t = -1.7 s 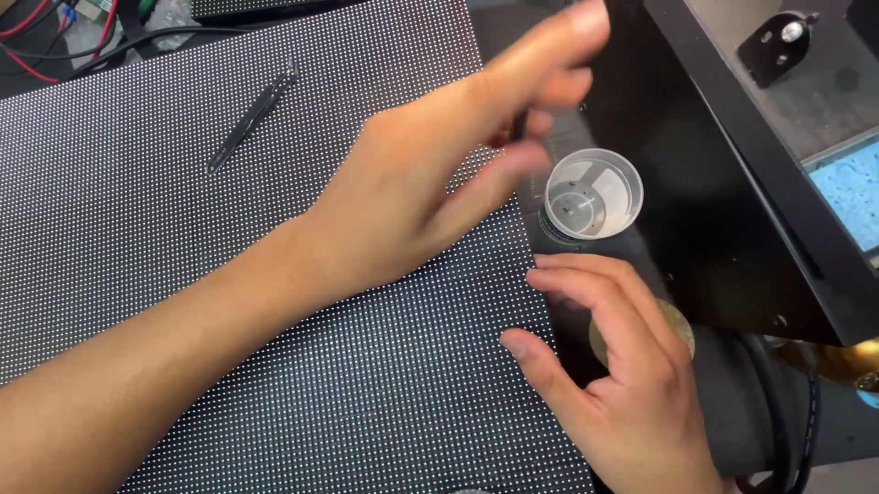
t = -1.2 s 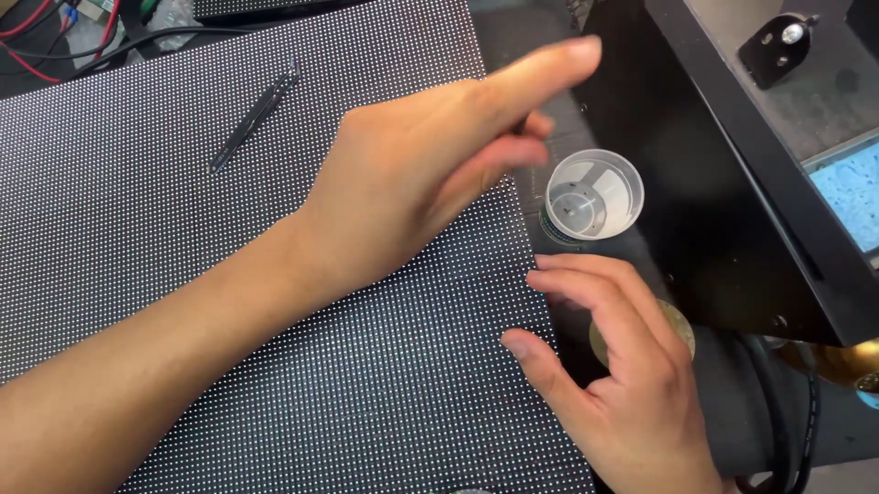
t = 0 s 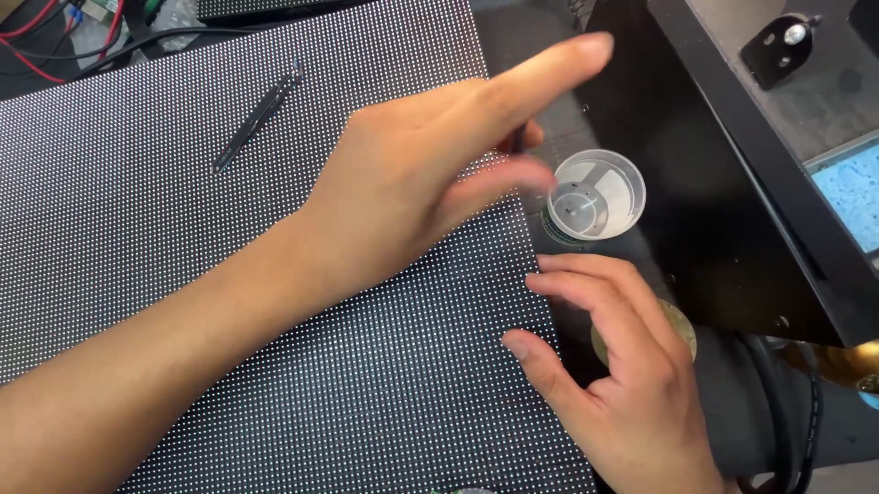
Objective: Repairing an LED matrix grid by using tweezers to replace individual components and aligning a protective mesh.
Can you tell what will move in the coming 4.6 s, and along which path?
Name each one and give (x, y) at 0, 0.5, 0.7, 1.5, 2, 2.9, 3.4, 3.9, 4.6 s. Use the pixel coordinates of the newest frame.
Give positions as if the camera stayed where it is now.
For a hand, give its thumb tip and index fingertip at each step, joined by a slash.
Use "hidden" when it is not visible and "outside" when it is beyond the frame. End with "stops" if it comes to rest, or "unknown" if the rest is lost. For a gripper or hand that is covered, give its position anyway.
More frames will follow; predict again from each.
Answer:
black screwdriver with magenta cap: (519, 139) (526, 117) (530, 113) (515, 139) (502, 116) (577, 125) outside (249, 64) (640, 291)
black curved tweezers: (257, 121) (257, 121) (257, 121) (257, 121) (257, 121) (257, 121) (257, 121) (271, 88) (785, 347)
small clear plastic cup with green label: (595, 198) (595, 198) (595, 198) (595, 198) (595, 198) (619, 174) (546, 79) (551, 68) (551, 68)
left hand: (558, 181)/(585, 55) (531, 154)/(585, 35) (535, 152)/(591, 44) (542, 167)/(583, 52) (541, 159)/(547, 45) (591, 155)/(556, 127) (529, 43)/(505, 30) (299, 96)/(240, 92) (752, 368)/(639, 319)
right hand: (516, 334)/(531, 286) (514, 334)/(529, 285) (514, 334)/(529, 285) (516, 334)/(531, 286) (516, 334)/(532, 285) (533, 324)/(562, 264) (531, 334)/(558, 277) (535, 333)/(561, 275) (610, 331)/(688, 226)

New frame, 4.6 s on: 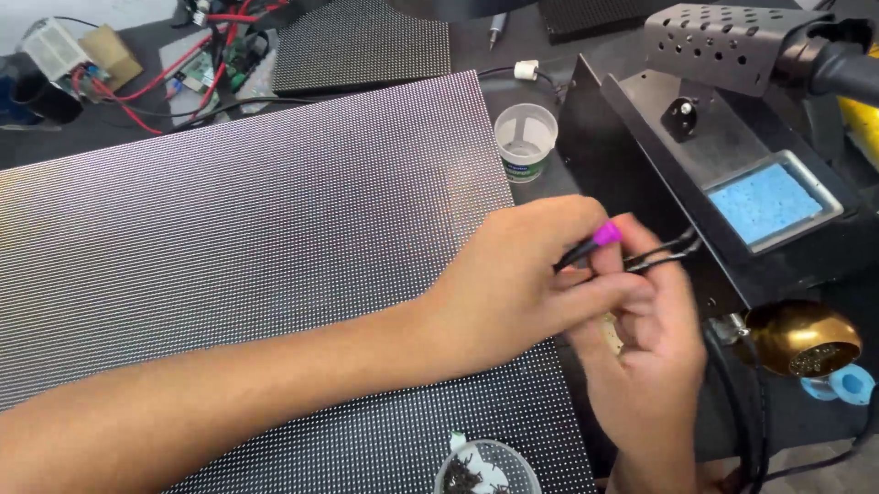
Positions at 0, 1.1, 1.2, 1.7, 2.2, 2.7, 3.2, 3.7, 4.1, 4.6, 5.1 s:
black screwdriver with magenta cap: (580, 250) (503, 120) (505, 129) (503, 121) (508, 130) (509, 131) (497, 116) (474, 92) (538, 192) (499, 133) (470, 99)
black curved tweezers: (646, 258) (549, 196) (549, 195) (540, 195) (537, 196) (535, 195) (582, 197) (563, 202) (562, 208) (572, 189) (542, 194)
left hand: (646, 290)/(581, 270) (514, 143)/(531, 75) (512, 152)/(538, 83) (507, 143)/(514, 108) (511, 148)/(520, 122) (508, 148)/(511, 148) (511, 122)/(495, 87) (489, 101)/(480, 93) (548, 217)/(536, 186) (530, 138)/(503, 144) (482, 110)/(498, 113)
right hand: (573, 299)/(624, 229) (552, 211)/(542, 191) (558, 206)/(545, 189) (558, 208)/(541, 190) (560, 204)/(538, 192) (563, 199)/(540, 193) (584, 208)/(591, 184) (545, 200)/(546, 210) (531, 213)/(547, 211) (574, 199)/(566, 172) (555, 206)/(537, 187)

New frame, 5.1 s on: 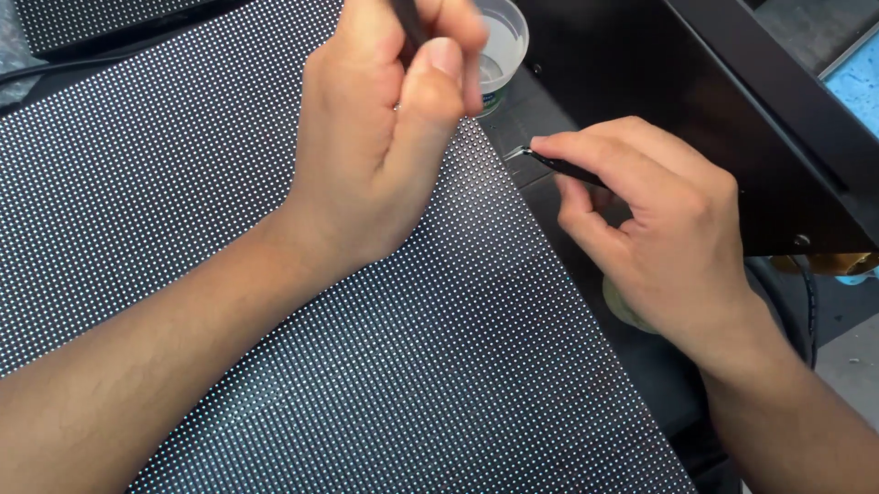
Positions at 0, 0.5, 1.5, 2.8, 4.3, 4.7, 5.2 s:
black screwdriver with magenta cap: (409, 23) (450, 62) (415, 45) (437, 49) (439, 56) (393, 2) (391, 6)
black curved tweezers: (569, 170) (588, 166) (554, 140) (555, 149) (563, 139) (560, 143) (557, 148)
left hand: (442, 44)/(467, 40) (468, 71)/(504, 46) (435, 50)/(474, 52) (474, 47)/(499, 46) (472, 58)/(501, 60) (433, 4)/(467, 47) outside/(466, 39)
right hand: (564, 166)/(534, 146) (577, 161)/(554, 149) (507, 141)/(538, 171) (512, 157)/(557, 146) (512, 150)/(571, 173) (550, 127)/(525, 85) (521, 152)/(509, 122)

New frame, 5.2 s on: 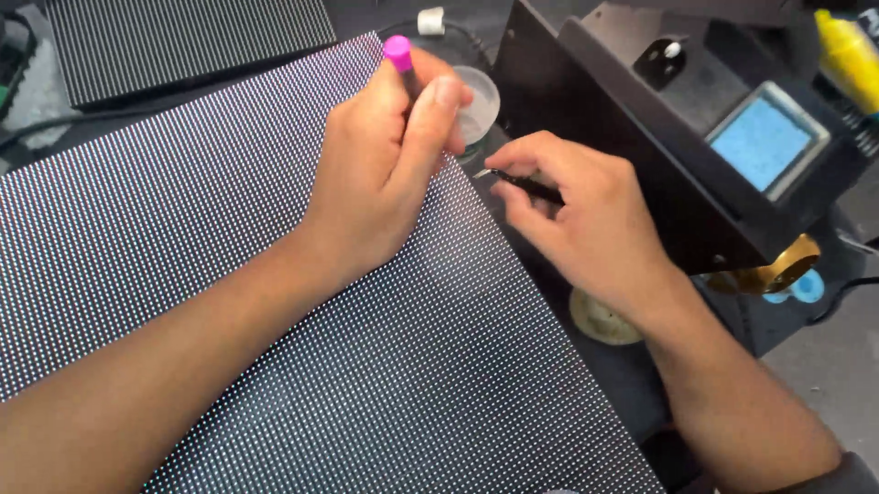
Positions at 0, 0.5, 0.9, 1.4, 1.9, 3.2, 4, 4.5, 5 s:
black screwdriver with magenta cap: (409, 85) (456, 103) (461, 116) (461, 128) (472, 138) (495, 159) (499, 163) (506, 156) (513, 149)
black curved tweezers: (530, 187) (539, 192) (535, 196) (528, 201) stops
left hand: (442, 83)/(461, 107) (498, 134)/(453, 101) (502, 141)/(460, 132) (491, 135)/(465, 144) (505, 150)/(472, 157) (522, 182)/(506, 173) (523, 185)/(512, 179) unknown
right hand: (502, 190)/(492, 167) (503, 193)/(506, 189) (513, 195)/(505, 192) (511, 189)/(505, 197) (510, 190)/(504, 194) (511, 190)/(525, 208) (510, 188)/(525, 210) (509, 192)/(506, 197) (505, 194)/(502, 197)

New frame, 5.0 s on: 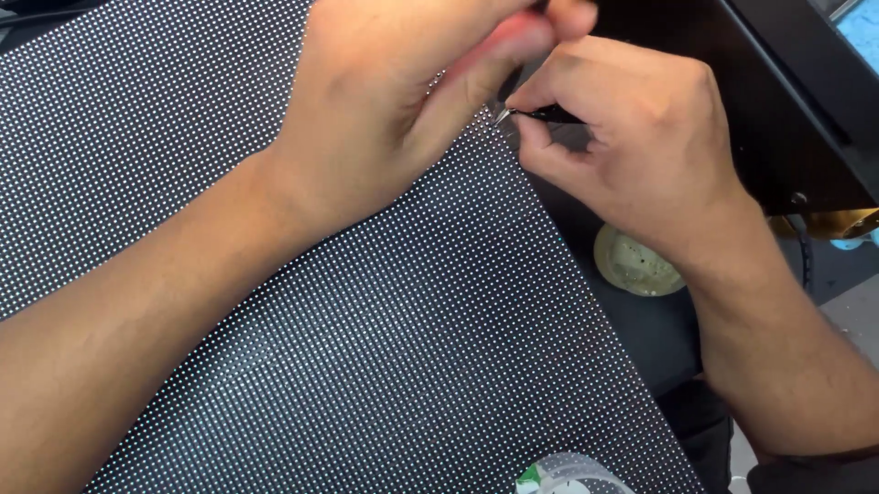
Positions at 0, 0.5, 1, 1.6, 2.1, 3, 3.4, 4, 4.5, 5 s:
black screwdriver with magenta cap: (538, 8) (520, 52) hidden hidden hidden hidden hidden (534, 28) (527, 29) (521, 30)
left hand: (522, 27)/(553, 31) (567, 83)/outside (545, 53)/outside (547, 60)/outside (546, 54)/outside (551, 64)/outside (552, 63)/outside (542, 54)/(567, 1) (537, 66)/outside (544, 70)/(590, 8)
right hand: (526, 99)/(521, 102) (531, 89)/(550, 115) (525, 102)/(533, 106) (530, 101)/(532, 106) (526, 93)/(540, 113) (524, 92)/(530, 106) (527, 94)/(530, 108) (530, 95)/(528, 109) (529, 98)/(536, 113) (528, 94)/(552, 118)

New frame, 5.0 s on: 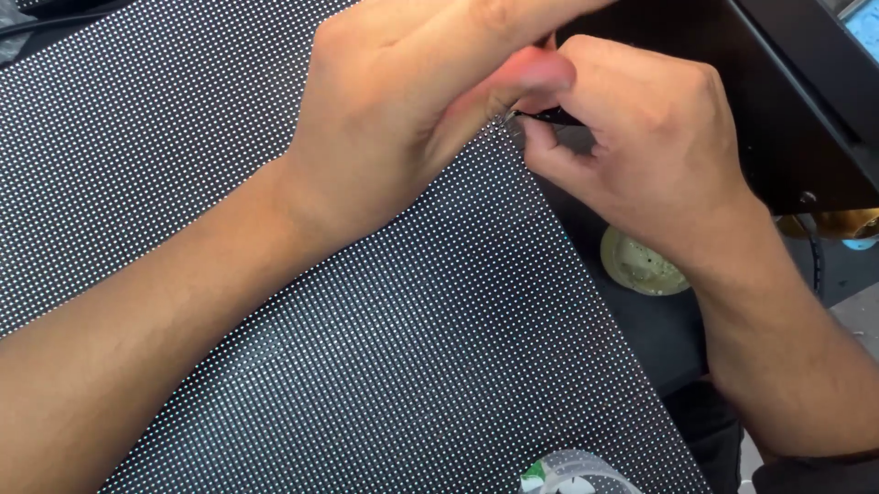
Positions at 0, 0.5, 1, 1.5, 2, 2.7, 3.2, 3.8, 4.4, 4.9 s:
black screwdriver with magenta cap: (529, 33) (523, 34) hidden hidden hidden hidden hidden hidden hidden (501, 65)
black curved tweezers: (556, 117) (557, 119) (566, 122) (560, 117) (557, 117) (559, 122) (558, 118) (571, 128) (569, 126) (564, 121)
left hand: (552, 72)/(598, 11) (554, 60)/(544, 35) (572, 81)/(631, 1) (561, 61)/(613, 2) (561, 66)/(634, 0) (564, 75)/(626, 2) (555, 70)/(620, 5) (567, 84)/(622, 3) (566, 98)/(595, 4) (540, 67)/outside
right hand: (535, 96)/(559, 119) (535, 99)/(538, 111) (535, 102)/(556, 117) (537, 106)/(545, 112) (535, 104)/(548, 113) (533, 109)/(546, 112) (531, 108)/(533, 108) (534, 108)/(536, 110) (532, 103)/(553, 124) (532, 108)/(549, 113)

